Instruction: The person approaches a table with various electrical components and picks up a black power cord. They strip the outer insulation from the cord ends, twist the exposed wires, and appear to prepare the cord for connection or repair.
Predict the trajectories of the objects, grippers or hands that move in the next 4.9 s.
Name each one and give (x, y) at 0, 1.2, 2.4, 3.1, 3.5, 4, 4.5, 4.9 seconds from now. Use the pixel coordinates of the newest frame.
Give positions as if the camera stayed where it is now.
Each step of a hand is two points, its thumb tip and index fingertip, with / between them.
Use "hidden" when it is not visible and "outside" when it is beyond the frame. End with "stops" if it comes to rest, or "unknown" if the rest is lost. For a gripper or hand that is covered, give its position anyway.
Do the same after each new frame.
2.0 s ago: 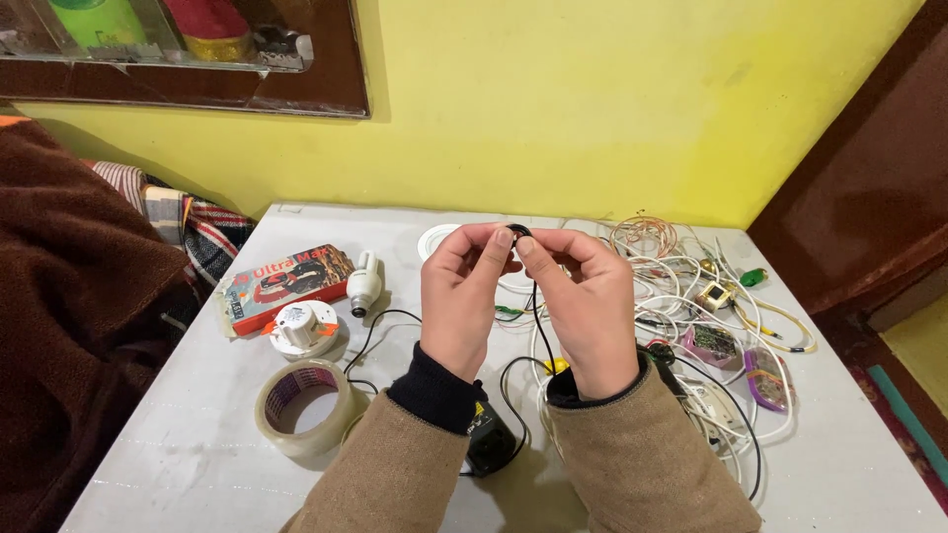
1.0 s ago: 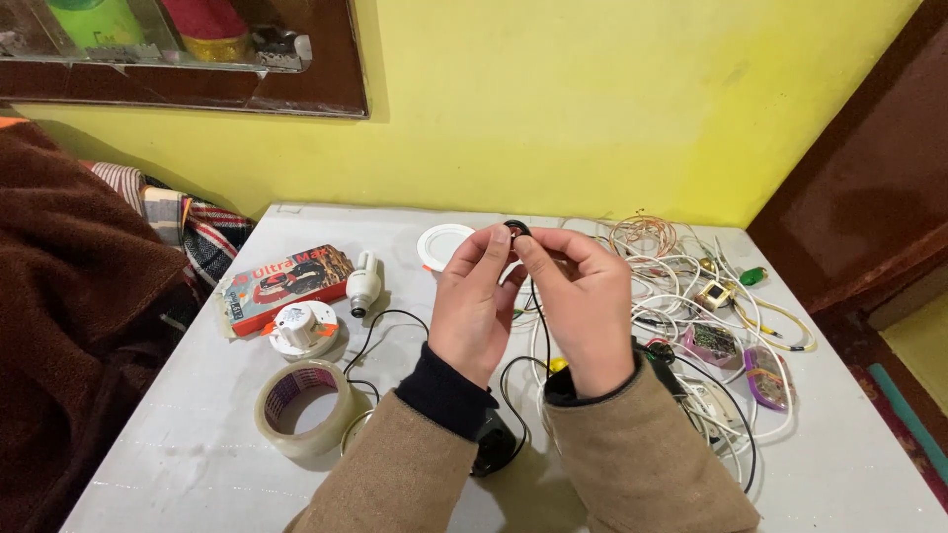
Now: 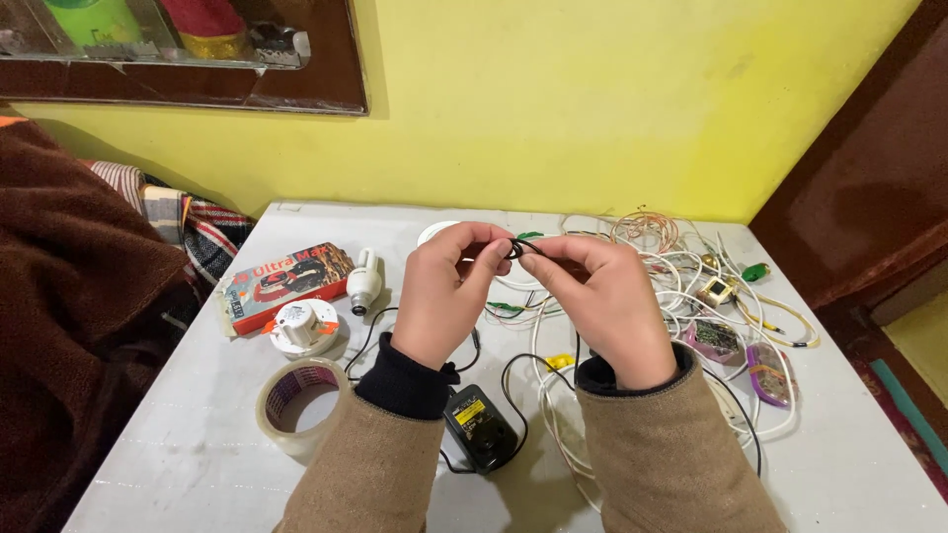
black power cord: (517, 247) (535, 268) (547, 337) (552, 340) (556, 339) (562, 336) (571, 340) (575, 344)
left hand: (501, 245)/(508, 243) (523, 271)/(525, 266) (530, 332)/(531, 326) (534, 331)/(537, 326) (540, 332)/(546, 326) (552, 336)/(559, 329) (560, 340)/(565, 331) (562, 353)/(564, 336)
right hand: (527, 260)/(521, 247) (537, 276)/(532, 264) (570, 339)/(562, 321) (566, 354)/(566, 331) (561, 355)/(567, 329) (568, 353)/(570, 331) (571, 363)/(573, 347) (583, 357)/(582, 344)

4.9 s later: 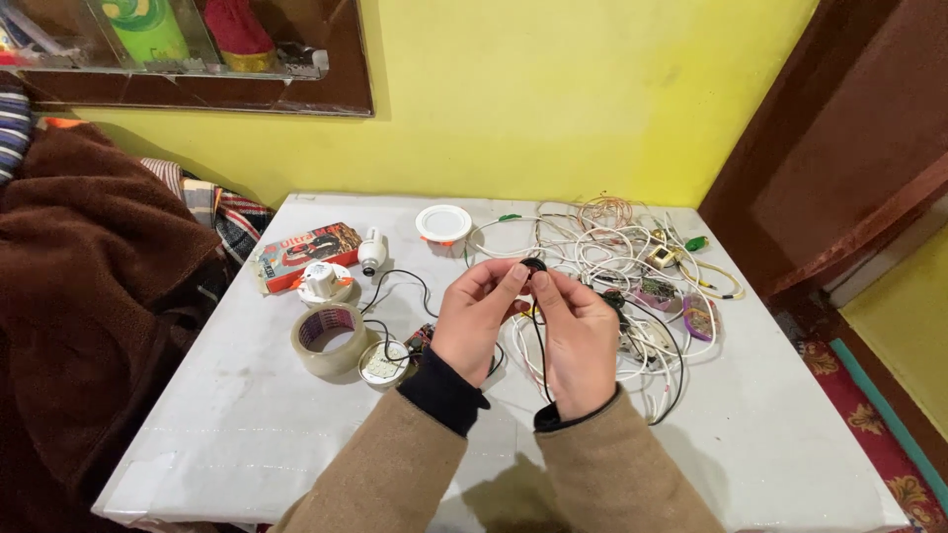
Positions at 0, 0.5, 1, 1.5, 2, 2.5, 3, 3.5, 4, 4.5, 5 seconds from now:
black power cord: (533, 265) (529, 256) (523, 276) (529, 290) (530, 290) (529, 297) (528, 295) (526, 284) (520, 272) (522, 264) (525, 265)
left hand: (524, 270)/(526, 262) (524, 267)/(524, 244) (516, 286)/(515, 272) (520, 298)/(518, 290) (520, 297)/(518, 292) (522, 297)/(517, 293) (518, 292)/(516, 291) (517, 282)/(516, 283) (513, 273)/(513, 276) (518, 264)/(517, 268) (518, 264)/(518, 265)
right hand: (538, 272)/(539, 266) (535, 260)/(538, 253) (527, 287)/(525, 277) (531, 299)/(525, 288) (532, 301)/(527, 290) (540, 284)/(536, 278) (544, 292)/(536, 289) (535, 284)/(531, 277) (523, 280)/(526, 270) (519, 279)/(529, 266) (526, 275)/(535, 268)

